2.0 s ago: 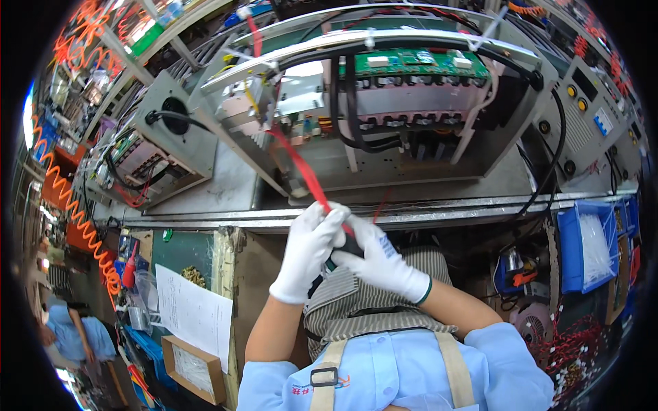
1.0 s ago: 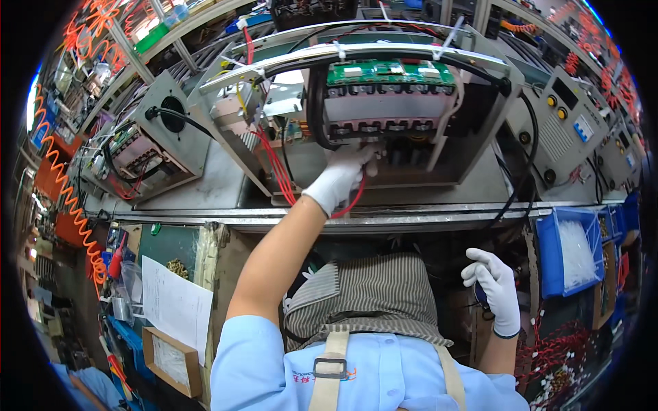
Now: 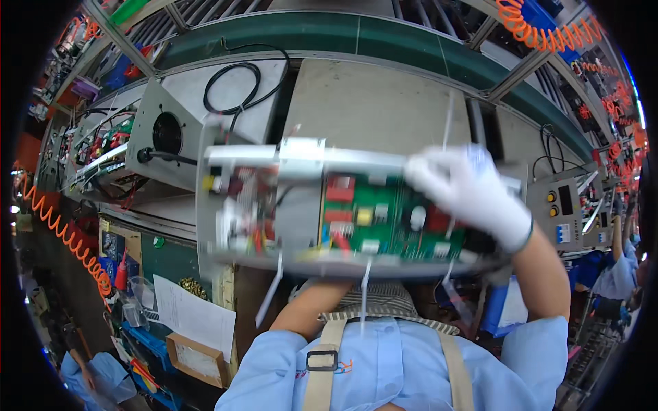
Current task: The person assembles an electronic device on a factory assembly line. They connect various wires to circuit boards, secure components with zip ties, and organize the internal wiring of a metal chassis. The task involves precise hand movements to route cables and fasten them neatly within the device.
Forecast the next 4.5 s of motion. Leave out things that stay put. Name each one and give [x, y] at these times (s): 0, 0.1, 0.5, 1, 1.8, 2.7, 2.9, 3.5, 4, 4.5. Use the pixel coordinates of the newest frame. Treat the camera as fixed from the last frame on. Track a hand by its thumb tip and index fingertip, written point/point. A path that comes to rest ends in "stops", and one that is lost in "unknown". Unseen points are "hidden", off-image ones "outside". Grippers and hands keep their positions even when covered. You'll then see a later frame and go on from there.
open grey metal chassis: [355, 211] [350, 239] [343, 236] [323, 247] [358, 231] [347, 255] [347, 255] [347, 255] [355, 259] [350, 269]
red wire bundle: hidden hidden hidden hidden hidden [353, 188] [363, 193] [372, 183] [354, 205] [353, 214]
bunch of white zip ties: hidden hidden hidden hidden hidden [192, 184] [226, 185] [307, 190] [350, 193] [354, 197]
left hand: [369, 235]/[371, 229] [350, 258]/[353, 252] [321, 291]/[324, 285] [308, 311]/[310, 305] [371, 231]/[374, 226] [300, 172]/[293, 138] [384, 180]/[377, 178] [371, 187]/[364, 193] [351, 214]/[336, 213] [353, 210]/[338, 202]
right hand: [408, 174]/[421, 184] [407, 255]/[423, 225] [394, 169]/[393, 155] [354, 178]/[353, 171] [374, 181]/[367, 183] [357, 159]/[362, 161] [375, 163]/[376, 166] [386, 179]/[378, 181] [403, 159]/[405, 152] [395, 173]/[398, 176]

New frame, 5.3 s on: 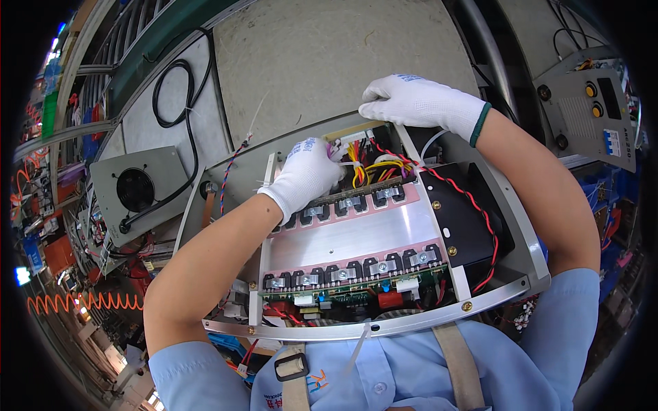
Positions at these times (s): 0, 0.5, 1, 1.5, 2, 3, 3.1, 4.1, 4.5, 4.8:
red wire bundle: [339, 170] [340, 169] [337, 171] [328, 184] [336, 186] [337, 183] [338, 184] [341, 182] [334, 182] [335, 183]
bunch of white zip ties: hidden hidden hidden [311, 139] [316, 161] hidden hidden hidden [316, 127] [315, 121]
left hand: [339, 173]/[325, 166] [337, 170]/[329, 163] [337, 160]/[326, 156] [340, 154]/[333, 164] [323, 172]/[309, 185] [342, 162]/[328, 176] [343, 161]/[329, 175] [351, 163]/[330, 177] [334, 141]/[318, 156] [335, 135]/[334, 145]
right hand: [365, 114]/[376, 105] [365, 114]/[375, 105] [365, 119]/[369, 97] [335, 140]/[329, 131] [358, 120]/[358, 107] [362, 121]/[363, 114] [363, 123]/[363, 115] [383, 140]/[361, 110] [375, 154]/[352, 104] [377, 147]/[355, 105]

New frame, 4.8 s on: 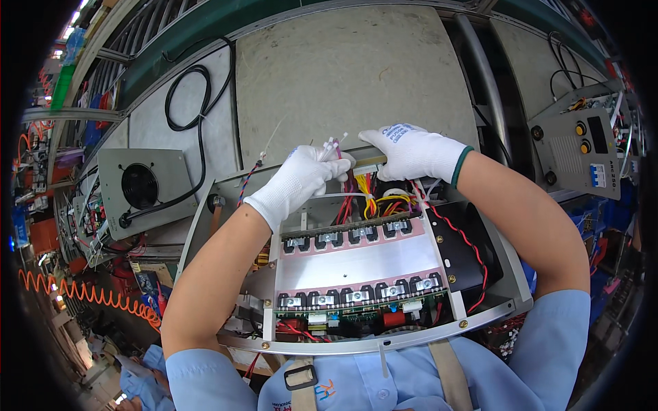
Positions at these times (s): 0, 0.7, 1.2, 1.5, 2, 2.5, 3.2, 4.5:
open grey metal chassis: [355, 259] [355, 259] [356, 257] [355, 255] [354, 256] [352, 248] [309, 257] [276, 175]
bunch of white zip ties: [331, 146] hidden hidden hidden hidden hidden [105, 295] hidden
left hand: [349, 162]/[345, 171] [353, 159]/[348, 167] [342, 189]/[331, 201] [341, 186]/[332, 200] [344, 183]/[334, 196] [333, 170]/[317, 179] [104, 293]/[115, 275] [109, 263]/[112, 263]
right hand: [385, 177]/[367, 136] [366, 148]/[357, 138] [387, 157]/[379, 147] [386, 155]/[378, 146] [385, 162]/[378, 143] [384, 163]/[376, 135] [421, 225]/[435, 180] [118, 200]/[106, 176]

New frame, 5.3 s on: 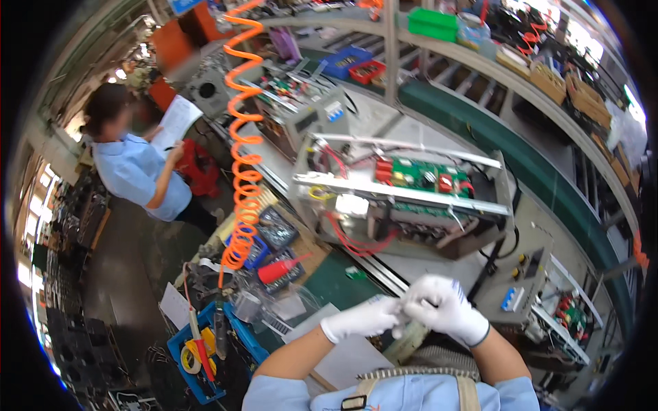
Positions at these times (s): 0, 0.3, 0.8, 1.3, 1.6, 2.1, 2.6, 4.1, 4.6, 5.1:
bunch of white zip ties: [396, 321] [409, 286] [382, 270] [358, 255] [364, 254] [368, 251] [369, 248] hidden [361, 251] [350, 249]
white zip tie: hidden [423, 280] [426, 227] [400, 214] [406, 214] [394, 210] [396, 205] [401, 208] [404, 211] [407, 215]
left hand: [397, 316]/[403, 322] [393, 283]/[402, 259] [364, 227]/[369, 224] [354, 197]/[363, 199] [354, 199]/[365, 198] [353, 194]/[363, 193] [357, 193]/[366, 190] [396, 224]/[395, 218] [356, 197]/[366, 199] [359, 202]/[366, 209]
right hand: [412, 300]/[413, 300] [436, 282]/[431, 273] [444, 242]/[440, 235] [414, 222]/[410, 211] [418, 226]/[417, 212] [394, 214]/[394, 208] [398, 209]/[393, 212] [413, 215]/[408, 209] [398, 210]/[391, 209] [420, 224]/[415, 216]

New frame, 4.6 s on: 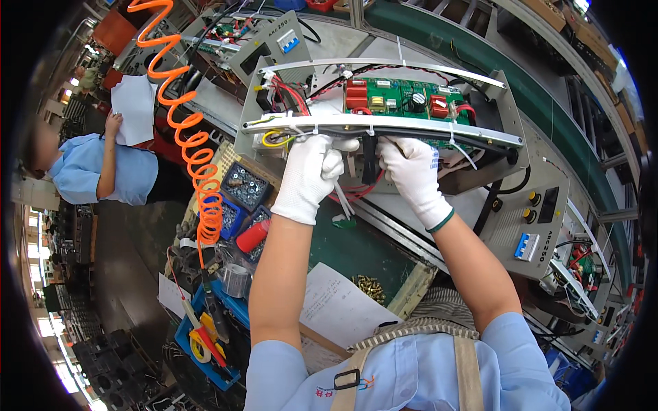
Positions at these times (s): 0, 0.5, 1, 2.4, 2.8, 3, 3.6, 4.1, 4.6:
bunch of white zip ties: [343, 201] [329, 201] [338, 201] [285, 197] [291, 201] [298, 197] [297, 188] [316, 244] hidden
white zip tie: [390, 146] [394, 150] [358, 154] [362, 154] [364, 151] [358, 144] [358, 159] [362, 165] [362, 165]
left hand: [327, 135]/[339, 136] [331, 141]/[341, 148] [320, 144]/[327, 132] [354, 156]/[347, 153] [361, 154]/[349, 149] [360, 143]/[342, 143] [357, 149]/[342, 146] [385, 227]/[385, 222] [390, 246]/[390, 232]
right hand: [382, 144]/[373, 144] [412, 159]/[404, 150] [371, 152]/[374, 167] [372, 150]/[371, 142] [374, 156]/[372, 143] [373, 172]/[370, 160] [373, 145]/[362, 140] [390, 230]/[385, 222] [418, 228]/[414, 229]

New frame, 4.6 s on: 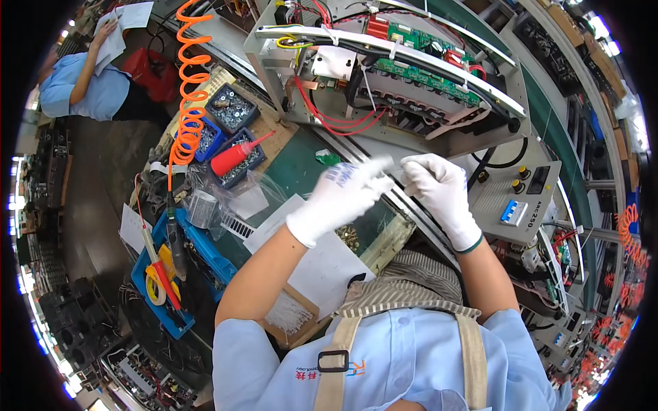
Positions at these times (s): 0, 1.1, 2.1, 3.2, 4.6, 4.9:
red wire bundle: [334, 123] [328, 101] [323, 109] [342, 117] [316, 90] [342, 103]
white zip tie: [397, 177] [309, 113] [309, 113] [346, 112] [348, 109] [349, 106]
left hand: [379, 180]/[379, 168] [305, 135]/[302, 132] [305, 111]/[312, 113] [341, 109]/[339, 107] [341, 110]/[337, 110] [346, 106]/[336, 102]
right hand: [410, 166]/[405, 168] [336, 110]/[340, 109] [352, 94]/[344, 97] [364, 107]/[357, 103] [358, 106]/[356, 102] [356, 117]/[356, 109]

